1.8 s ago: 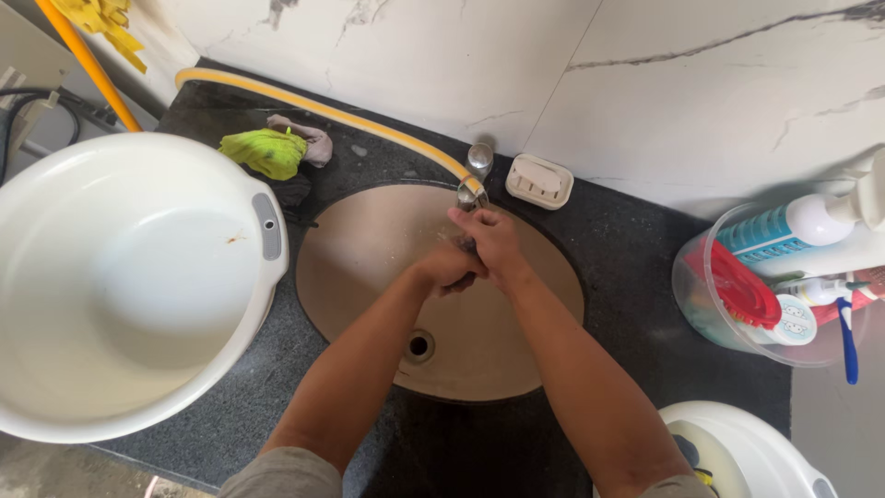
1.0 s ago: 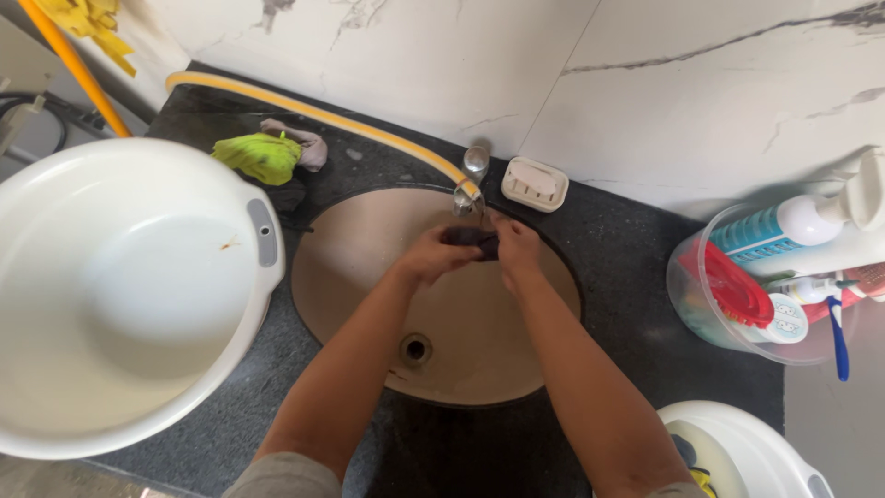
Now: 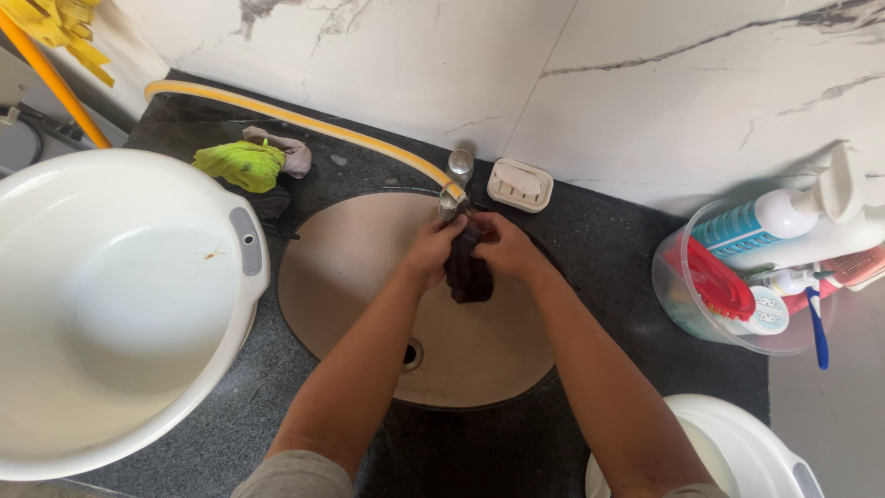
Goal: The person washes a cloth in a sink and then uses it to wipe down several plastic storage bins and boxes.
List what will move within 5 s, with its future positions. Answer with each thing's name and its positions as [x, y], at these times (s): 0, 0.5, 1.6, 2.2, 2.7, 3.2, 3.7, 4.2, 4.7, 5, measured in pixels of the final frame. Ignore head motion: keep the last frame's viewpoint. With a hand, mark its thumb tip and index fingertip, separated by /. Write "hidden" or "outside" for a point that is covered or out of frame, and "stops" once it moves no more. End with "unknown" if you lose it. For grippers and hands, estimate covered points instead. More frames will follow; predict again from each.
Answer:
dark gray cloth: [469, 266] [459, 244] [446, 260] [427, 270] [437, 261] [439, 274] [443, 251] [431, 276] [429, 274] [430, 263]
left hand: [460, 220]/[468, 219] [426, 228]/[429, 207] [439, 233]/[445, 233] [408, 229]/[410, 233] [421, 232]/[419, 239] [429, 242]/[429, 238] [440, 262]/[441, 258] [420, 252]/[415, 251] [436, 255]/[431, 245] [444, 295]/[439, 286]
right hand: [477, 250]/[474, 221] [478, 222]/[486, 224] [453, 218]/[451, 210] [439, 261]/[444, 242] [449, 224]/[444, 229] [439, 240]/[435, 236] [452, 225]/[442, 228] [449, 244]/[449, 242] [443, 250]/[436, 243] [437, 236]/[431, 233]

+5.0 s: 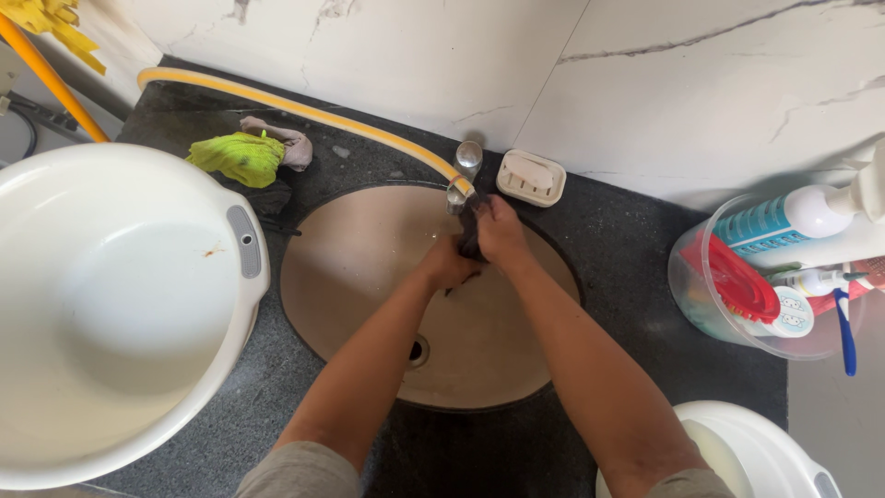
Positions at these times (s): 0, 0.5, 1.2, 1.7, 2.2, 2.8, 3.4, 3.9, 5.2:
dark gray cloth: [470, 232] [457, 248] [454, 242] [456, 248] [460, 238] [465, 229] [478, 254] [478, 288] hidden
left hand: [481, 267]/[477, 257] [439, 242]/[440, 228] [461, 256]/[466, 248] [473, 275]/[471, 256] [476, 262]/[471, 247] [445, 203]/[466, 210] [476, 230]/[488, 234] [477, 313]/[462, 309] [512, 204]/[508, 210]
right hand: [480, 205]/[475, 201] [481, 236]/[477, 232] [465, 223]/[450, 212] [438, 217]/[448, 224] [453, 209]/[453, 209] [479, 209]/[475, 198] [497, 230]/[487, 224] [500, 265]/[491, 249] [521, 213]/[524, 214]

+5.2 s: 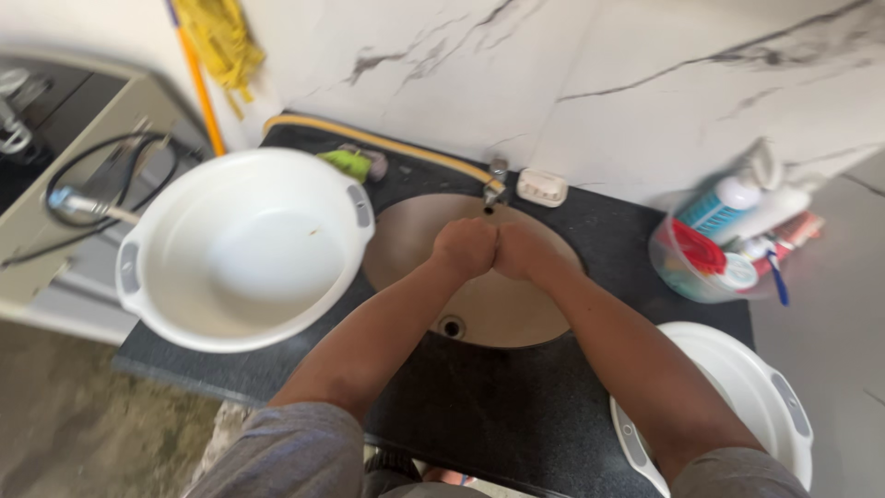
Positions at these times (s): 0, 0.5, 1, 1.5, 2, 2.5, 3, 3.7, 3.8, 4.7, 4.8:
dark gray cloth: hidden [525, 250] [375, 233] [278, 279] [386, 277] [421, 273] [422, 273] [315, 316] [292, 316] [164, 197] [152, 186]
left hand: [482, 247]/[480, 253] [532, 280]/[513, 263] [392, 253]/[383, 251] [296, 280]/[298, 295] [400, 285]/[396, 303] [437, 277]/[431, 289] [436, 280]/[430, 294] [333, 322]/[330, 335] [314, 321]/[309, 333] [177, 199]/[157, 188] [162, 184]/[132, 172]
right hand: [493, 254]/[498, 253] [529, 277]/[521, 254] [441, 219]/[434, 204] [407, 210]/[417, 203] [462, 259]/[470, 261] [498, 268]/[496, 272] [497, 257]/[497, 248] [340, 292]/[330, 299] [302, 297]/[299, 296] [199, 201]/[177, 167] [183, 189]/[168, 168]

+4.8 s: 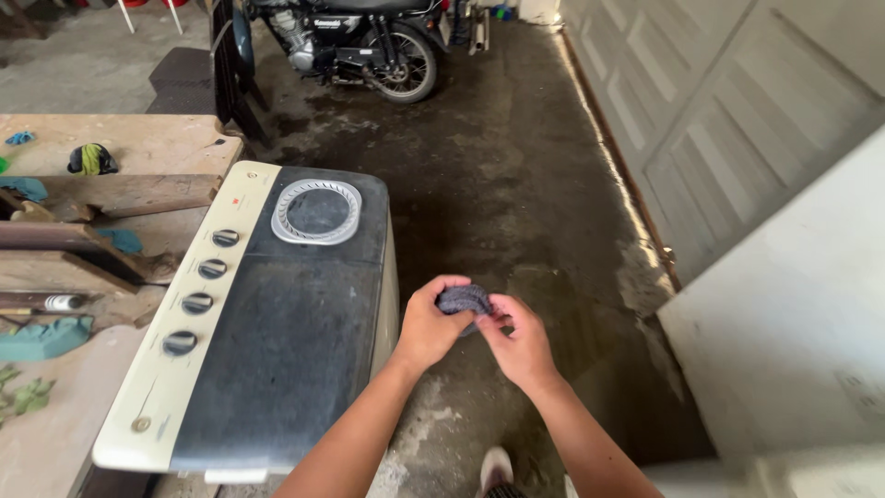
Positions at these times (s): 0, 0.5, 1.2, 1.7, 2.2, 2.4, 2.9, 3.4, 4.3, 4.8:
dark gray cloth: [463, 302] [466, 251] [505, 159] [441, 110] [311, 76] [266, 69] [176, 30] [86, 10] outside outside
left hand: [469, 310]/[466, 285] [424, 237]/[425, 223] [507, 137]/[506, 138] [445, 108]/[439, 109] [278, 86]/[277, 94] [235, 82]/[238, 89] [138, 76]/[141, 82] [30, 67]/[39, 75] outside outside
right hand: [474, 320]/[485, 298] [503, 239]/[493, 235] [488, 191]/[482, 185] [435, 115]/[422, 119] [293, 58]/[277, 63] [247, 51]/[234, 56] [152, 10]/[140, 14] outside outside outside

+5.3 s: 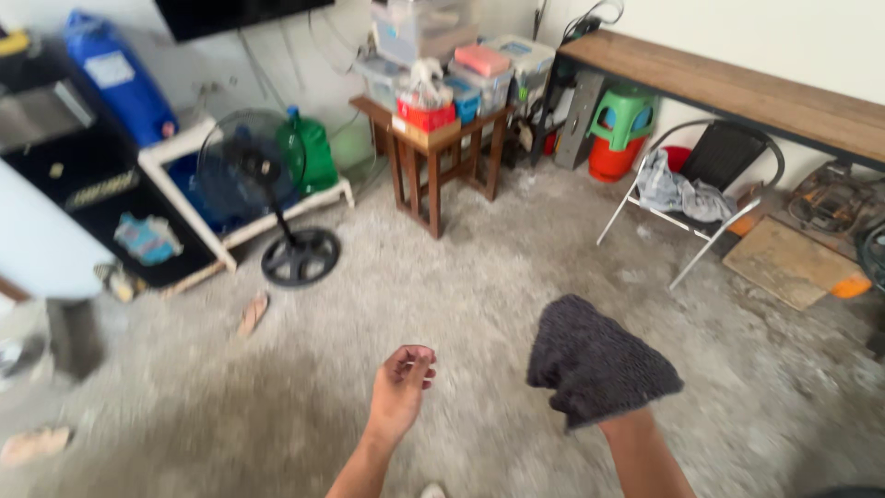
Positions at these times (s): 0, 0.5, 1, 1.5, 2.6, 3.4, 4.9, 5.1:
dark gray cloth: [597, 362] [573, 213] [568, 118] [544, 77] [468, 55] [480, 60] [464, 44] [463, 44]
flat pink plastic box: [483, 59] [483, 59] [483, 59] [483, 59] [472, 57] [464, 59] [479, 46] [478, 45]
left hand: [426, 354]/[432, 359] [451, 193]/[453, 200] [468, 134]/[470, 141] [471, 80]/[470, 86] [478, 63]/[465, 64] [474, 76]/[465, 78] [488, 49]/[473, 52] [487, 51]/[470, 51]
right hand: [587, 334]/[569, 324] [569, 188]/[563, 182] [566, 104]/[559, 100] [545, 65]/[544, 63] [458, 62]/[456, 52] [476, 68]/[473, 65] [465, 53]/[456, 45] [463, 51]/[455, 42]

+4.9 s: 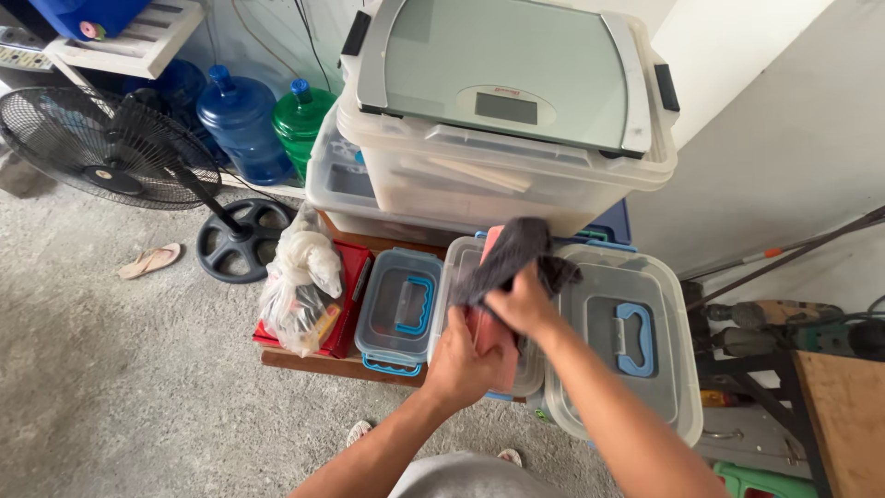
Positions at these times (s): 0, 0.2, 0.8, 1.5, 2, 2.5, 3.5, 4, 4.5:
dark gray cloth: [512, 260] [505, 260] [520, 253] [543, 266] [510, 317] [544, 252] [513, 320] [534, 298] [505, 328]
flat pink plastic box: [494, 315] [489, 314] [496, 316] [500, 313] [487, 276] [503, 314] [477, 351] [465, 326] [485, 291]
left hand: [499, 346]/[470, 314] [492, 348]/[463, 308] [496, 356]/[467, 308] [493, 360]/[467, 314] [474, 326]/[454, 287] [480, 353]/[465, 314] [477, 344]/[446, 308] [468, 314]/[433, 321] [467, 289]/[451, 319]
right hand: [484, 282]/[499, 245] [481, 277]/[498, 239] [482, 275]/[499, 241] [547, 249]/[533, 247] [516, 299]/[507, 299] [551, 238]/[538, 241] [522, 327]/[519, 308] [533, 290]/[525, 280] [504, 337]/[501, 321]

